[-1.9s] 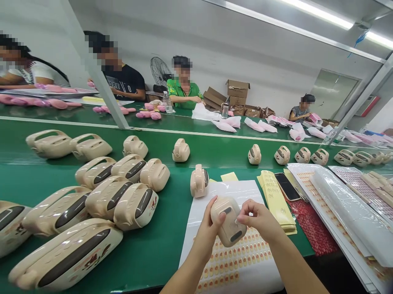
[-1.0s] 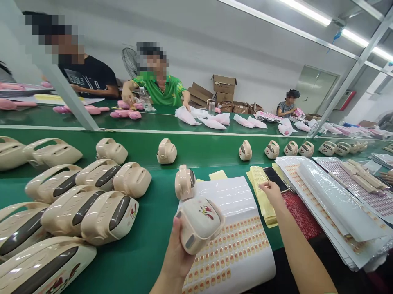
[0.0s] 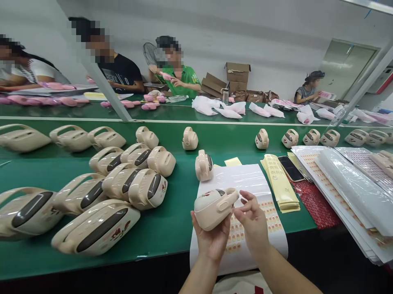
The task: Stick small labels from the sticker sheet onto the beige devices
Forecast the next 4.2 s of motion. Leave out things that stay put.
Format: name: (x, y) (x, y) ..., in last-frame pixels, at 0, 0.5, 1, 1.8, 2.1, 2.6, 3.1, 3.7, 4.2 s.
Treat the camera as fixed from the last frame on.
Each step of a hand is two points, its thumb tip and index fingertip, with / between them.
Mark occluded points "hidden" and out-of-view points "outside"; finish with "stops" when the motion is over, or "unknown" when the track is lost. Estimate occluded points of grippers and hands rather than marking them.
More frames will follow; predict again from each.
beige device with handle: (215, 209) (216, 208) (215, 211) (211, 215) (211, 214) (231, 237) (233, 238) (232, 238) (235, 241)
left hand: (192, 208)/(212, 195) (198, 214)/(213, 198) (197, 216)/(213, 196) (191, 217)/(208, 201) (191, 217)/(207, 199) (234, 258)/(228, 216) (235, 264)/(232, 217) (232, 264)/(230, 214) (236, 269)/(234, 218)
right hand: (235, 211)/(239, 216) (227, 205)/(231, 212) (230, 209)/(230, 215) (241, 247)/(239, 232) (245, 244)/(243, 249) (234, 226)/(238, 230) (239, 228)/(245, 234) (241, 228)/(238, 235) (235, 246)/(231, 209)

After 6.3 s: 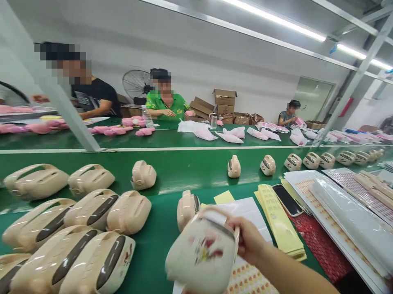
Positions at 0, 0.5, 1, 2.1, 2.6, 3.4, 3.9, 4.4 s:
beige device with handle: (203, 253) (210, 271) (215, 285) (223, 286) (222, 271) outside outside outside
right hand: (227, 218)/(229, 229) (275, 215)/(273, 219) (274, 211)/(276, 215) (227, 256)/(232, 260) (266, 223)/(264, 227) (251, 283)/(248, 266) outside (226, 283)/(230, 291)

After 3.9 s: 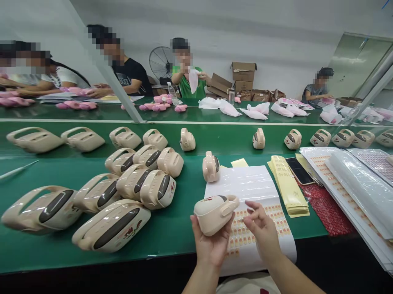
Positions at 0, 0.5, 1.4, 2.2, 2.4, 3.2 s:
beige device with handle: (214, 213) (220, 216) (223, 220) (230, 248) stops
left hand: (194, 215)/(205, 197) (206, 216)/(215, 200) (206, 219)/(218, 203) (228, 271)/(223, 235) (236, 272)/(226, 233) (234, 275)/(224, 232)
right hand: (242, 223)/(244, 228) (237, 210)/(240, 217) (248, 218)/(249, 206) (242, 230)/(247, 234) (233, 243)/(239, 244) (238, 242)/(235, 238)

